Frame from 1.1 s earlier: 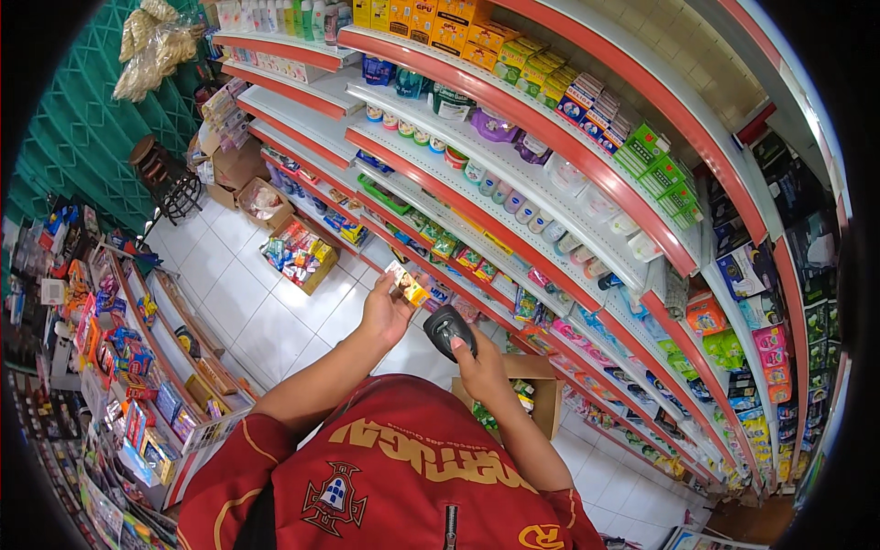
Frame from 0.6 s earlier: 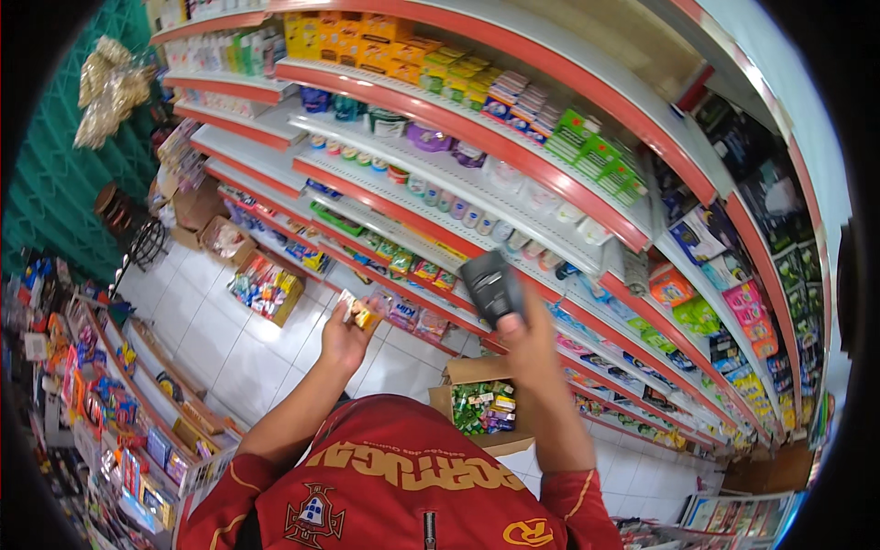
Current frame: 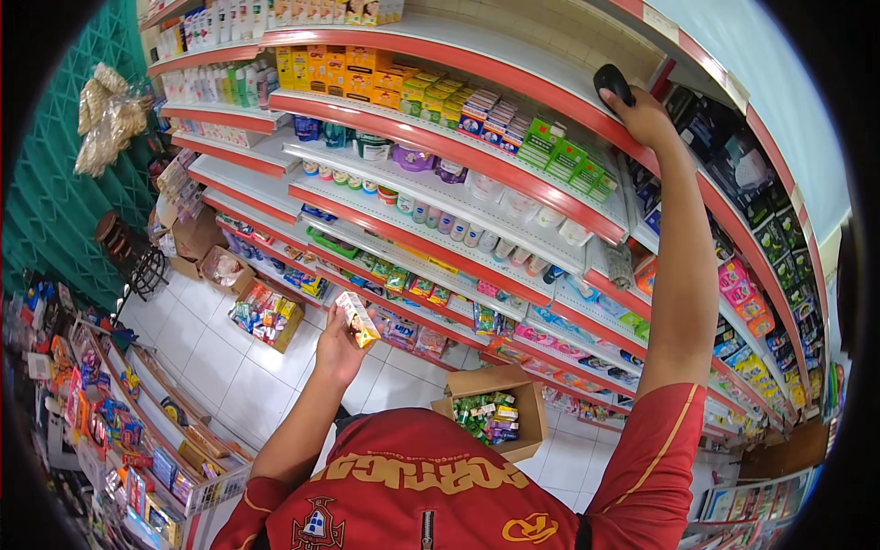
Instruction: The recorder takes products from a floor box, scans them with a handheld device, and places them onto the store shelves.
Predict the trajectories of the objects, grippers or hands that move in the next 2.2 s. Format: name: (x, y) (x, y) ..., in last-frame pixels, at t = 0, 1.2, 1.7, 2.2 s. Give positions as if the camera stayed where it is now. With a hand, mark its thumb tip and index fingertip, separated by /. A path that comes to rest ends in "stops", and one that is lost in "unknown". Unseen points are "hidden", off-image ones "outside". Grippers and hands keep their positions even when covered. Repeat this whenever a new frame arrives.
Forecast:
small white and yellow product box: (357, 319) (328, 108) (446, 5) (425, 6)
left hand: (339, 309)/(346, 298) (316, 127)/(327, 93) (378, 38)/outside (387, 40)/outside
right hand: (601, 91)/(620, 93) (333, 130)/(342, 98) (439, 10)/(458, 2) (421, 17)/(428, 8)

